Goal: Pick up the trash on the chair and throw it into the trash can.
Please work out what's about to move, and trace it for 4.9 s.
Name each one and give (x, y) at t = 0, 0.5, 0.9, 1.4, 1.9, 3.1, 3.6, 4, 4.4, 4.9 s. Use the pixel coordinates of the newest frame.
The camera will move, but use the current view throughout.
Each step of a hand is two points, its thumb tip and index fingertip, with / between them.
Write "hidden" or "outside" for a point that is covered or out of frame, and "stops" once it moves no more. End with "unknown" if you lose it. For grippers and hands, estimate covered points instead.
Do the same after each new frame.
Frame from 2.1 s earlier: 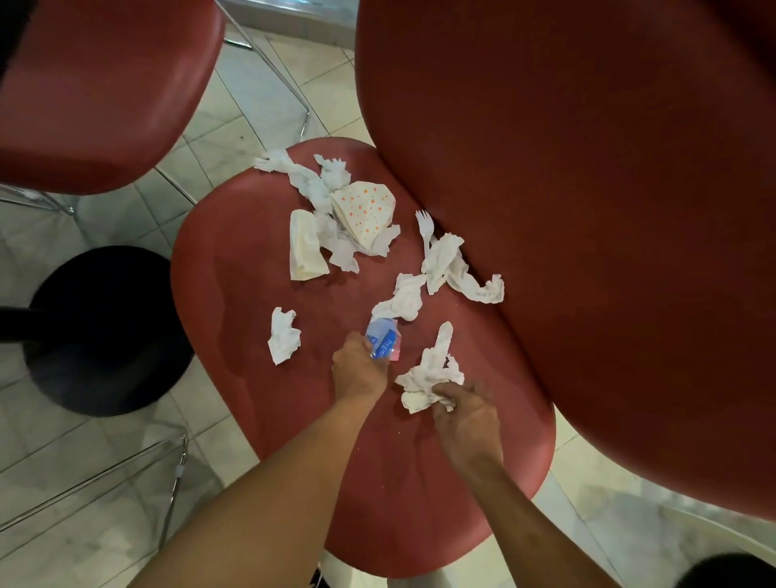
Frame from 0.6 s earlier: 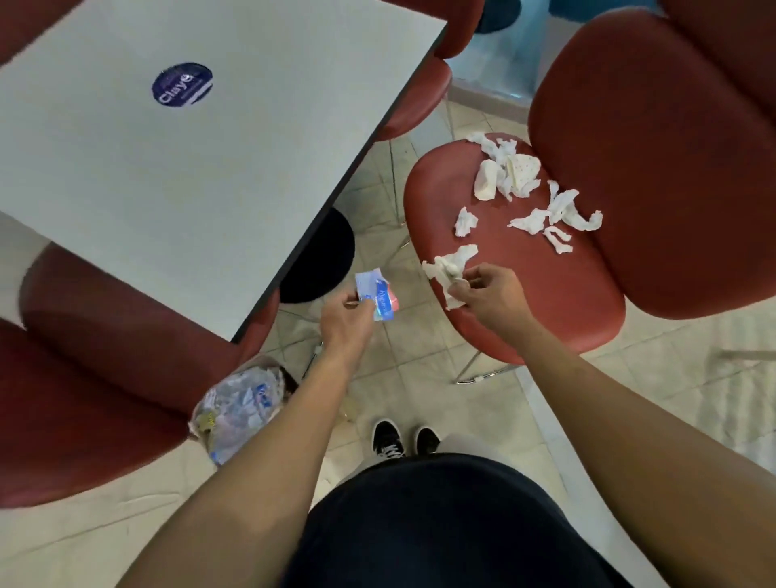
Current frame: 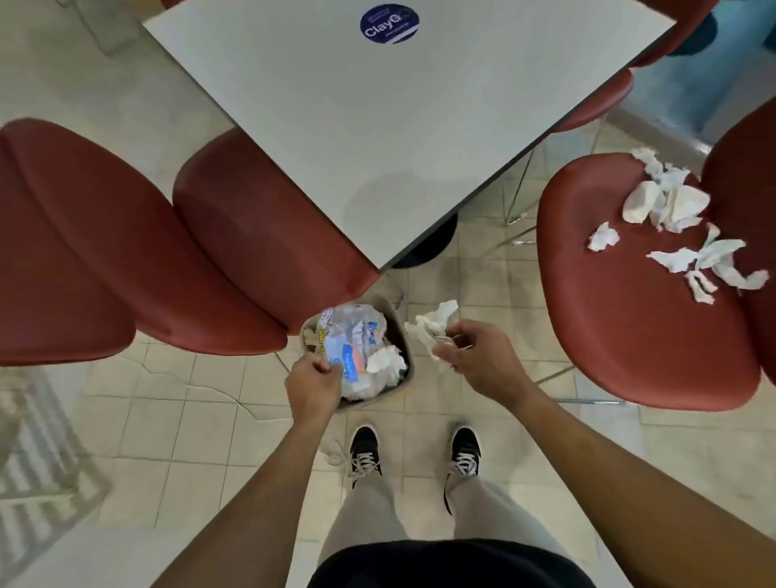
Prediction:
large crumpled white tissue: (434, 327) (367, 343) (343, 368) (324, 369) stops
small white tissue wad: (603, 238) (603, 238) (603, 238) (603, 238) (603, 238) (603, 238) (611, 242) (623, 249) (624, 263) (581, 321)
crumpled white tissue scrap: (674, 259) (674, 259) (674, 259) (674, 259) (674, 259) (674, 259) (655, 269) (656, 262) (664, 266) (667, 307)
left hand: (338, 367)/(333, 375) (312, 353)/(313, 357) (301, 359)/(307, 364) (386, 385)/(387, 386) (571, 317)/(567, 318) (632, 236)/(638, 223) (610, 251)/(617, 244) (618, 250)/(627, 245) (623, 262)/(627, 256) (579, 315)/(586, 313)
right hand: (433, 347)/(437, 341) (350, 356)/(358, 350) (376, 368)/(384, 350) (533, 384)/(535, 369) (676, 348)/(675, 335) (700, 250)/(700, 239) (671, 270)/(660, 267) (673, 265)/(661, 259) (685, 273)/(672, 266) (686, 309)/(673, 310)

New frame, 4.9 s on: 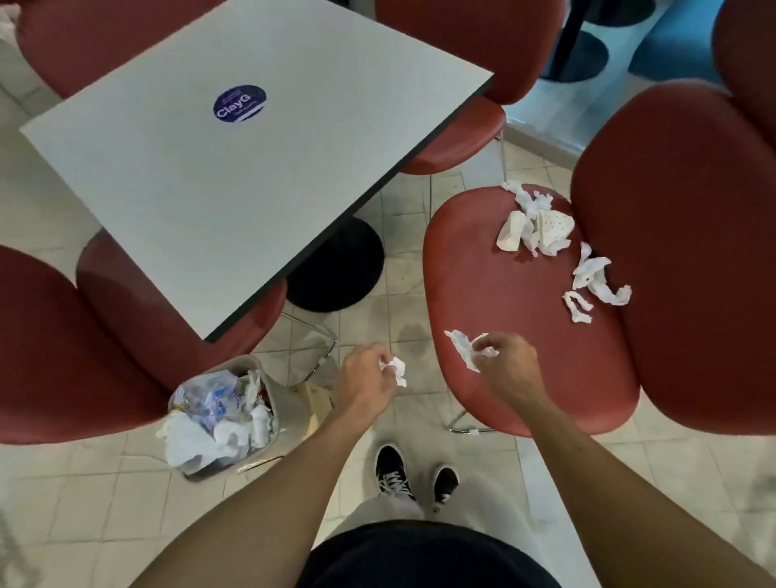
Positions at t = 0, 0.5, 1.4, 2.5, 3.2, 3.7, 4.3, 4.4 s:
small white tissue wad: (395, 370) (285, 445) (240, 375) (244, 383) (244, 383) hidden hidden hidden
crumpled white tissue scrap: (467, 348) (383, 409) (247, 412) hidden hidden hidden hidden hidden
left hand: (391, 364)/(394, 362) (268, 447)/(273, 441) (225, 379)/(235, 381) (270, 405)/(281, 401) (449, 339)/(459, 333) (546, 289)/(551, 281) (586, 318)/(584, 286) (581, 320)/(584, 294)
right hand: (474, 350)/(470, 351) (392, 415)/(391, 407) (245, 417)/(256, 414) (322, 431)/(324, 413) (535, 357)/(537, 341) (598, 314)/(602, 296) (593, 287)/(594, 257) (591, 290)/(591, 263)

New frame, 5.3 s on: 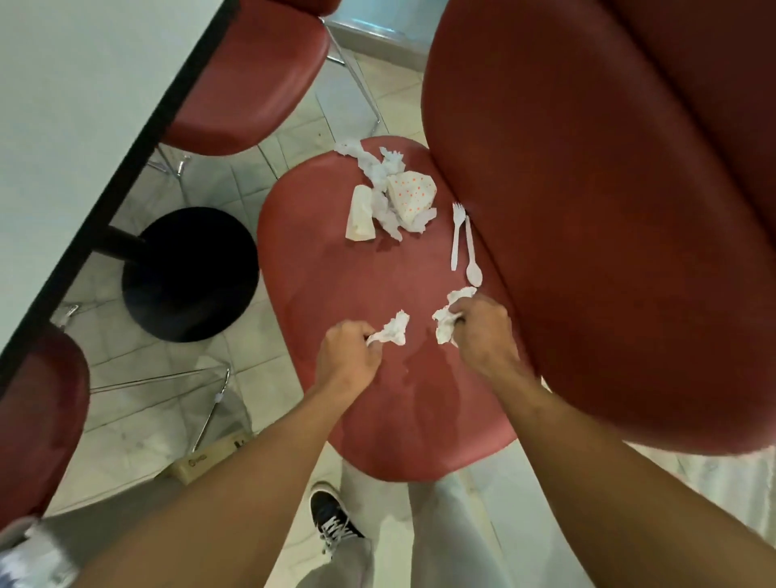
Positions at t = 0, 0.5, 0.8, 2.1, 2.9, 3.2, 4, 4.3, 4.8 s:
curled white tissue strip: (390, 330) (250, 467) (157, 560) outside outside outside hidden hidden hidden
long crumpled white tissue: (451, 315) (331, 437) (229, 549) outside outside hidden hidden hidden hidden
left hand: (375, 336)/(379, 338) (238, 471)/(247, 483) (171, 547)/(159, 540) outside outside outside (194, 465)/(198, 461) (283, 340)/(281, 330) (368, 183)/(367, 175)
right hand: (463, 322)/(445, 317) (337, 455)/(338, 440) (229, 541)/(242, 574) outside outside outside/(48, 564) (318, 440)/(334, 397) (390, 313)/(398, 281) (413, 202)/(416, 183)

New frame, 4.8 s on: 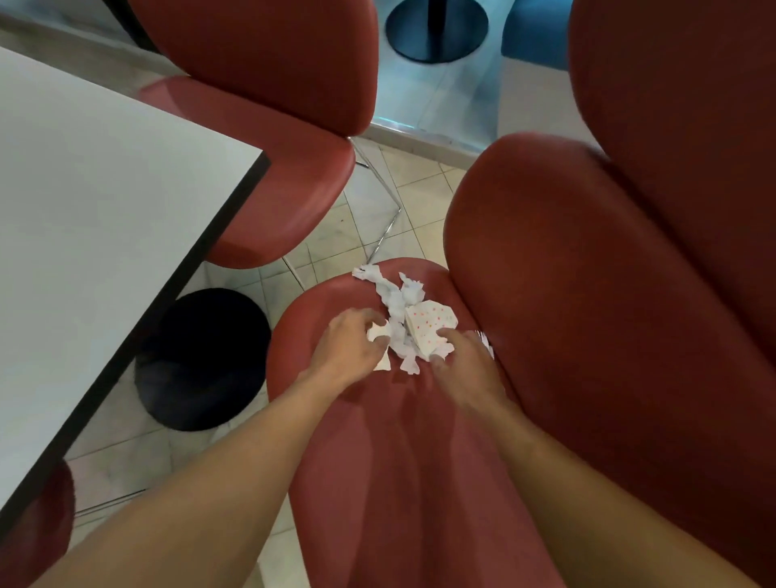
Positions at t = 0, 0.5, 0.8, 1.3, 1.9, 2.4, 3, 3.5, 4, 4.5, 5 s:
twisted white tissue: (381, 286) (390, 292) (394, 299) (367, 338) outside outside outside outside outside outside hidden
pointed white tissue wad: (411, 290) (410, 288) (414, 288) (402, 332) outside outside outside outside outside outside hidden
left hand: (385, 336)/(384, 324) (395, 313)/(395, 275) (380, 300)/(390, 296) (352, 350)/(356, 337) outside outside outside outside outside outside outside
right hand: (433, 356)/(437, 330) (413, 297)/(411, 272) (422, 296)/(417, 278) (408, 345)/(407, 318) outside/(318, 572) outside outside outside outside outside outside

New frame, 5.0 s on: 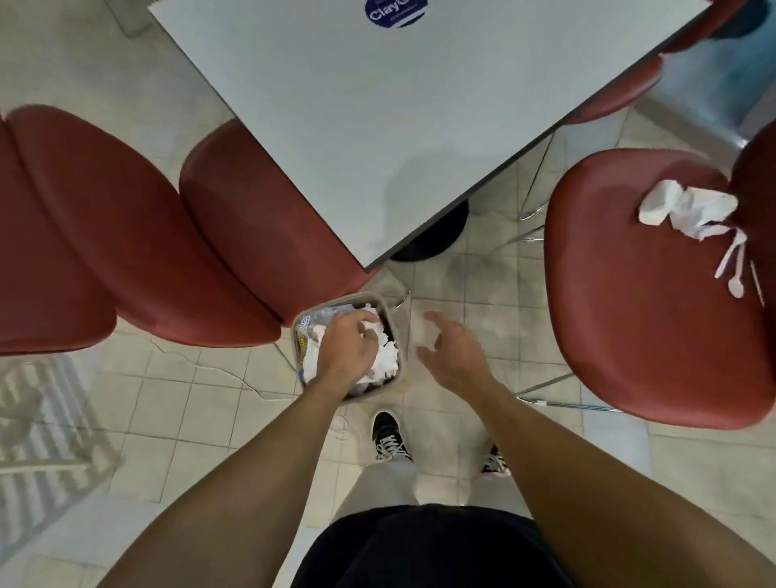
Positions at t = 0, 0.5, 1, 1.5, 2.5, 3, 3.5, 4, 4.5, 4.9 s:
folded cream napkin: (658, 202) (658, 202) (658, 202) (658, 202) (659, 210) (648, 232) (548, 318) (441, 366) (330, 362) (327, 348)
orange-dotted paper: (712, 205) (712, 205) (712, 205) (712, 205) (717, 204) (722, 221) (622, 320) (535, 355) (389, 357) (354, 348)
left hand: (366, 330)/(379, 322) (514, 311)/(522, 295) (636, 271)/(644, 260) (706, 224)/(708, 213) (656, 207)/(651, 206) (643, 232)/(641, 228) (541, 325)/(541, 317) (434, 379)/(421, 373) (316, 374)/(317, 376) (323, 356)/(317, 355)
right hand: (419, 346)/(425, 313) (602, 332)/(612, 298) (736, 309)/(748, 284) outside (739, 206)/(741, 210) (751, 226)/(764, 230) (658, 321)/(659, 323) (561, 347)/(570, 351) (395, 351)/(412, 355) (355, 353)/(369, 355)

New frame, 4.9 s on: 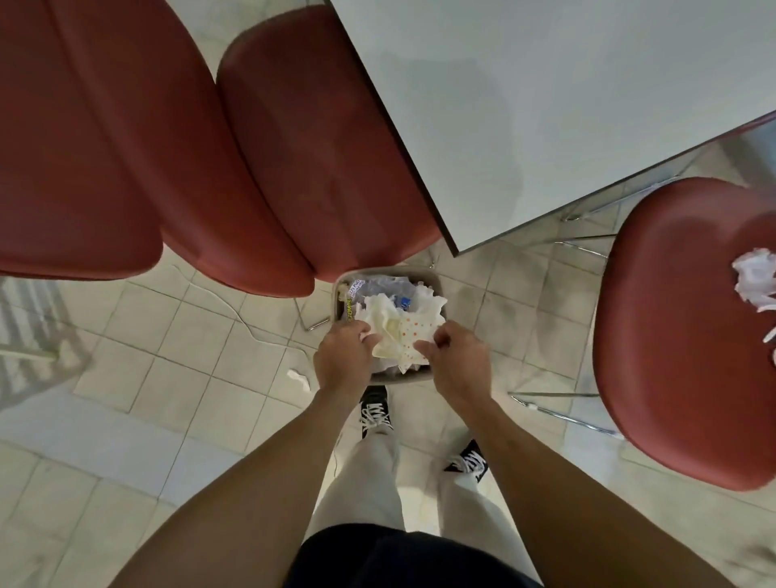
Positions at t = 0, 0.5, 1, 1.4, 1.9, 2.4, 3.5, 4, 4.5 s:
thin torn white tissue: (757, 278) (757, 278) (757, 278) (757, 278) (757, 278) (757, 278) (766, 275) outside outside
white plastic fork and spoon: (770, 339) (770, 339) (770, 339) (770, 339) (770, 339) (770, 339) (768, 313) outside outside
left hand: (376, 332)/(367, 327) (359, 344)/(360, 332) (420, 368)/(419, 352) (573, 394)/(572, 379) (707, 354)/(709, 344) outside (765, 288)/(760, 263) outside outside
right hand: (418, 340)/(435, 347) (425, 338)/(430, 338) (496, 371)/(497, 357) (645, 417)/(641, 395) outside outside outside outside outside

